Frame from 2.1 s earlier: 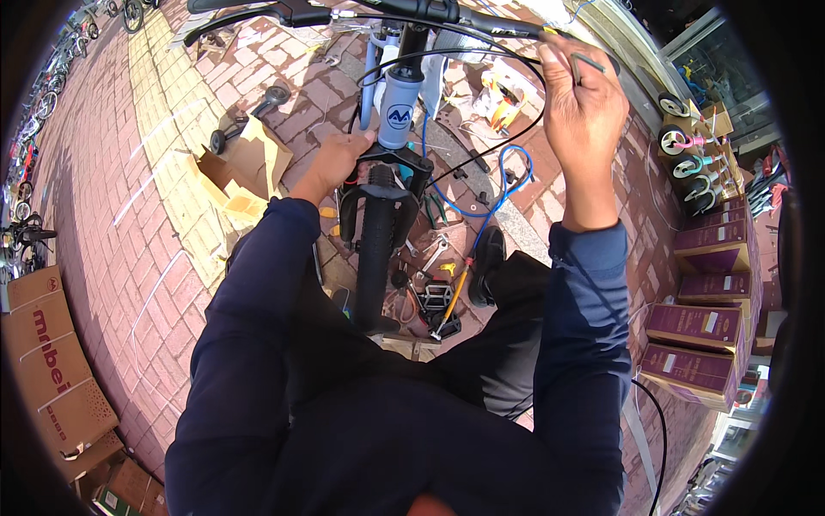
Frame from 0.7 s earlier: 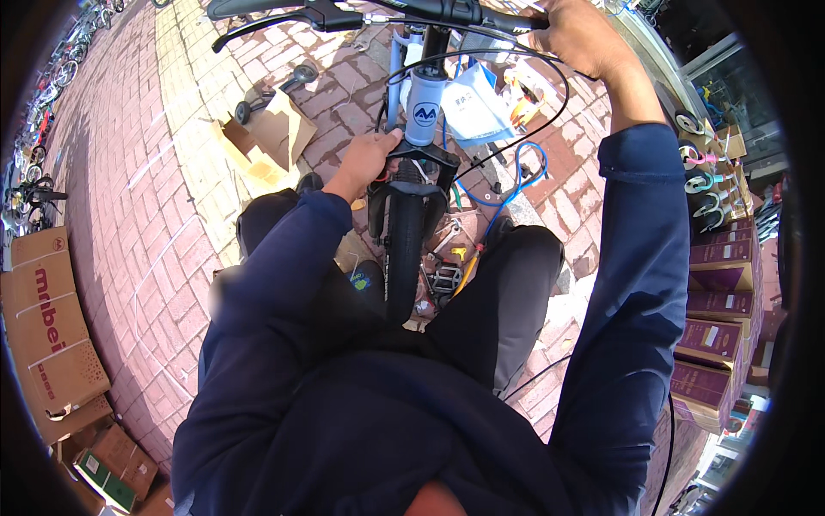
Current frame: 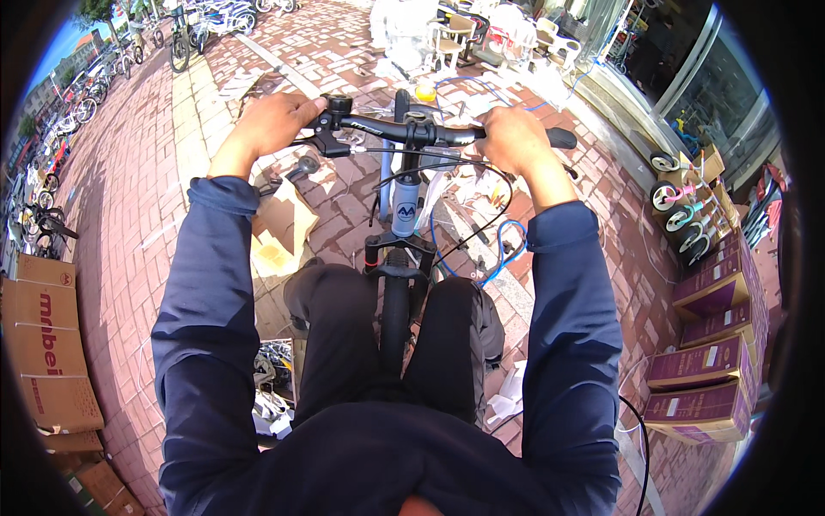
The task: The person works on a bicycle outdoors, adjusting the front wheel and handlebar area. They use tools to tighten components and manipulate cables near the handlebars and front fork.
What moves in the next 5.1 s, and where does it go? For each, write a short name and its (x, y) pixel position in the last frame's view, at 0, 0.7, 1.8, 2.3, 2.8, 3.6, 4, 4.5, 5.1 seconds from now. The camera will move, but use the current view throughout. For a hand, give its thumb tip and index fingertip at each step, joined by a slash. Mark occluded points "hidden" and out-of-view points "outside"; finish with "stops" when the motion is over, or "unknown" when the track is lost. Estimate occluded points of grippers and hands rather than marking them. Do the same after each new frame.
silver hex key: hidden hidden (553, 117) (554, 166) (466, 175) (405, 126) (400, 136) stops
light blue bicycle with black handlebar: (406, 206) (403, 203) (403, 204) (401, 200) (410, 199) (409, 173) (414, 169) (410, 161) (411, 159)
left hand: (322, 101)/(308, 116) (447, 112)/(416, 120) (286, 107)/(287, 111) (439, 106)/(405, 115) (419, 111)/(395, 129) (403, 112)/(395, 115) (398, 113)/(390, 114) (396, 114)/(392, 115) (395, 112)/(385, 122)
right hand: (486, 142)/(490, 136) (483, 144)/(487, 139) (540, 116)/(559, 141) (517, 162)/(522, 162) (470, 182)/(470, 179) (411, 128)/(411, 125) (406, 140)/(406, 137) (410, 153)/(405, 135) (411, 137)/(410, 153)

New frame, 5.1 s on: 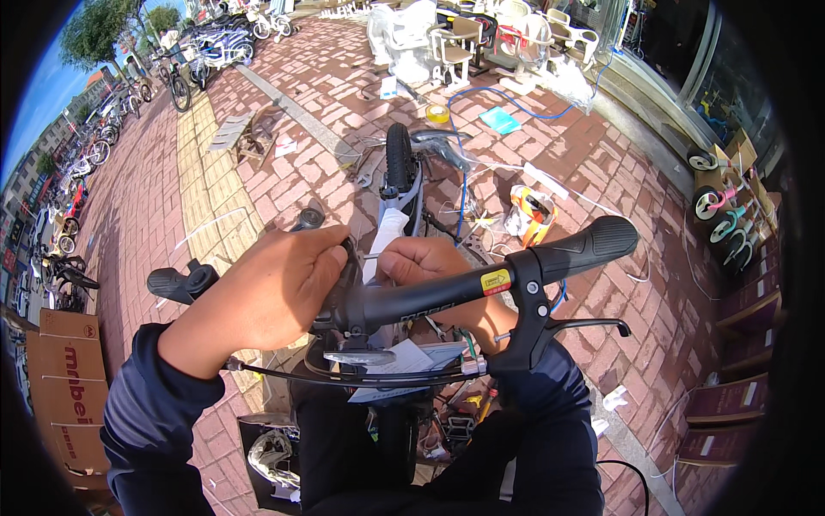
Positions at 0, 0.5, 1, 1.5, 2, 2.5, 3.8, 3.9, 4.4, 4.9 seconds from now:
silver hex key: (371, 257) (407, 246) (408, 257) (401, 257) (408, 261) (408, 257) hidden hidden hidden hidden
light blue bicycle with black handlebar: (370, 335) (368, 331) (368, 333) (367, 335) (369, 336) (368, 335) (356, 374) (368, 356) (370, 362) (363, 366)
left hand: (335, 253)/(327, 265) (336, 250)/(330, 260) (335, 250)/(331, 258) (334, 251)/(326, 264) (336, 250)/(337, 255) (334, 250)/(339, 251) (138, 227)/(146, 207) (168, 243)/(178, 234) (196, 236)/(202, 228) (218, 247)/(229, 240)
right hand: (384, 259)/(389, 275) (468, 219)/(436, 227) (454, 252)/(438, 246) (438, 257)/(429, 218) (479, 228)/(434, 243) (472, 233)/(448, 235) (635, 291)/(633, 325) (653, 267)/(654, 296) (615, 224)/(626, 240) (555, 208)/(537, 199)

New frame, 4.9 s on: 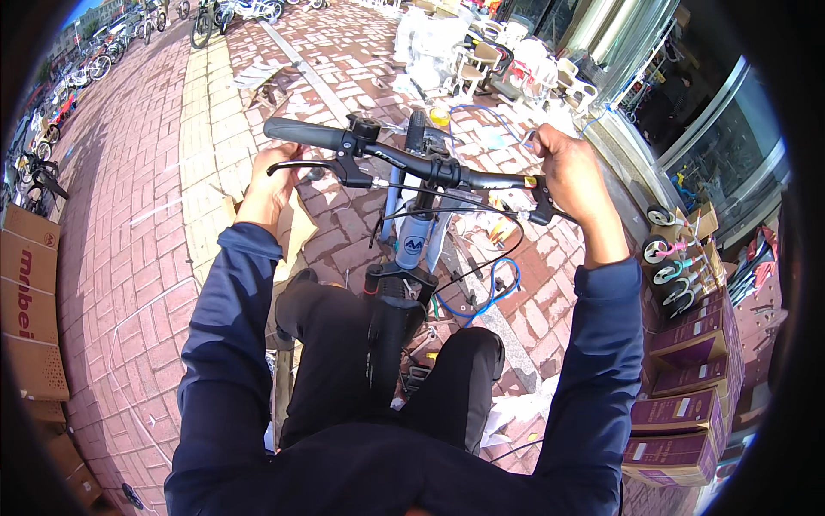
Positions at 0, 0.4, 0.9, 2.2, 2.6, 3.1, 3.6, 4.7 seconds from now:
silver hex key: hidden (427, 137) (439, 121) (445, 119) (437, 148) (437, 123) (438, 144) (435, 154)
left hand: (291, 140)/(302, 138) (425, 135)/(428, 136) (441, 157)/(436, 152) (451, 154)/(441, 163) (447, 165)/(442, 159) (419, 163)/(423, 154) (383, 158)/(384, 151) (375, 158)/(377, 151)
right hand: (551, 156)/(544, 149) (437, 133)/(438, 126) (441, 98)/(445, 90) (437, 102)/(436, 106) (447, 161)/(446, 150) (438, 127)/(436, 124) (443, 139)/(436, 142) (451, 141)/(445, 152)

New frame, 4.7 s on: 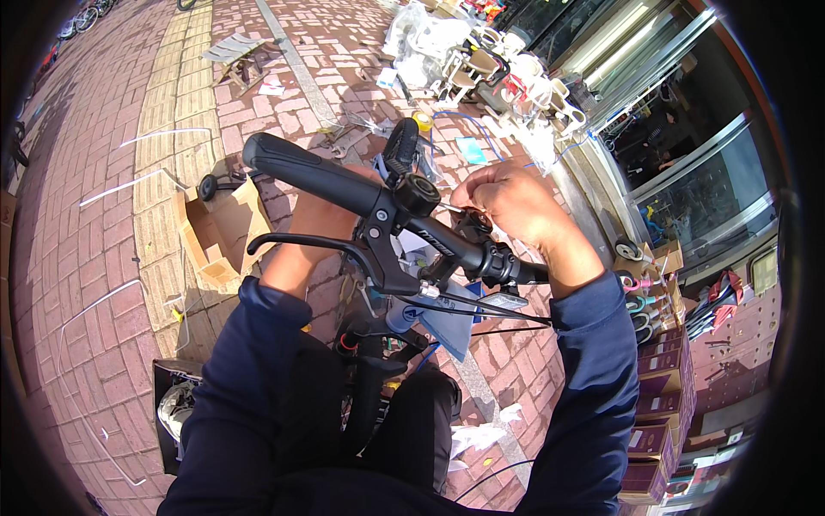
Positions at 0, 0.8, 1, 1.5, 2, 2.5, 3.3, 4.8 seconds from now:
silver hex key: (450, 206) (435, 202) (428, 198) (418, 196) (419, 179) (467, 166) (458, 178) (468, 171)
left hand: (371, 200)/(375, 190) (362, 194)/(369, 178) (358, 197)/(360, 188) (365, 177)/(370, 179) (360, 163)/(363, 136) (450, 207)/(441, 204) (465, 211)/(462, 225) (469, 217)/(461, 222)
right hand: (476, 196)/(462, 205) (452, 206)/(452, 208) (445, 207)/(447, 205) (441, 209)/(442, 202) (442, 187)/(435, 180) (486, 120)/(483, 130) (449, 153)/(449, 165) (475, 139)/(469, 138)

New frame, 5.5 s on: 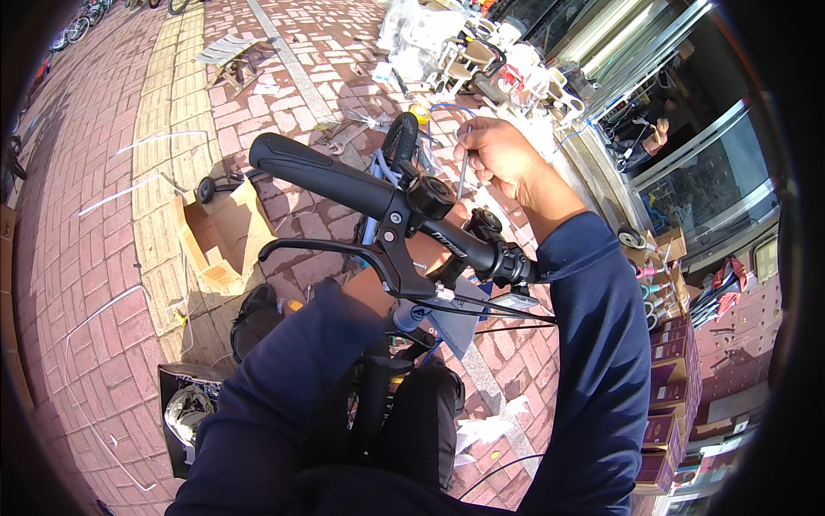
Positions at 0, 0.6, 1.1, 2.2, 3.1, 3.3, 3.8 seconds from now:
silver hex key: (463, 168) (485, 214) (469, 169) (463, 177) (470, 179) (485, 185) (468, 185)
left hand: (465, 203)/(460, 212) (466, 216)/(467, 209) (459, 219)/(463, 212) (467, 208)/(466, 219) (486, 257)/(483, 227) (481, 257)/(484, 229) (454, 211)/(460, 187)
right hand: (463, 140)/(456, 138) (495, 215)/(503, 212) (479, 126)/(472, 119) (456, 159)/(448, 159) (477, 125)/(474, 136) (509, 151)/(504, 161) (497, 163)/(496, 168)

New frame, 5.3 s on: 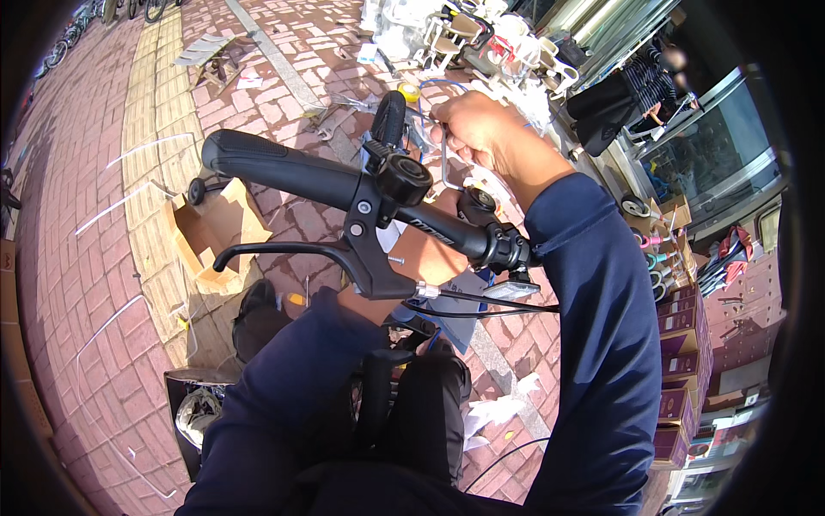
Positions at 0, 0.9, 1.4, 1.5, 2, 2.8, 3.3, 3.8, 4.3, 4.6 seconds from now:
silver hex key: (445, 157) (466, 183) (454, 164) (467, 150) (484, 401) (450, 363) (443, 370) (440, 365) (443, 363) (455, 361)
light blue bicycle with black handlebar: (410, 304) (413, 302) (421, 322) (421, 322) (430, 332) (441, 329) (438, 325) (435, 320) stops
left hand: (477, 249)/(475, 221) (470, 233)/(462, 203) (394, 289)/(383, 272) (398, 317)/(394, 304) (404, 276)/(422, 265) (404, 277)/(438, 232) (393, 278)/(414, 264) (399, 274)/(415, 267) (406, 276)/(420, 260) (445, 407)/(440, 375)
right hand: (434, 115)/(434, 136) (496, 159)/(493, 164) (474, 131)/(468, 128) (495, 123)/(488, 122) (530, 368)/(528, 359) (464, 340)/(460, 338) (453, 343)/(450, 343) (451, 342)/(449, 341) (455, 339)/(451, 336) (497, 347)/(487, 341)

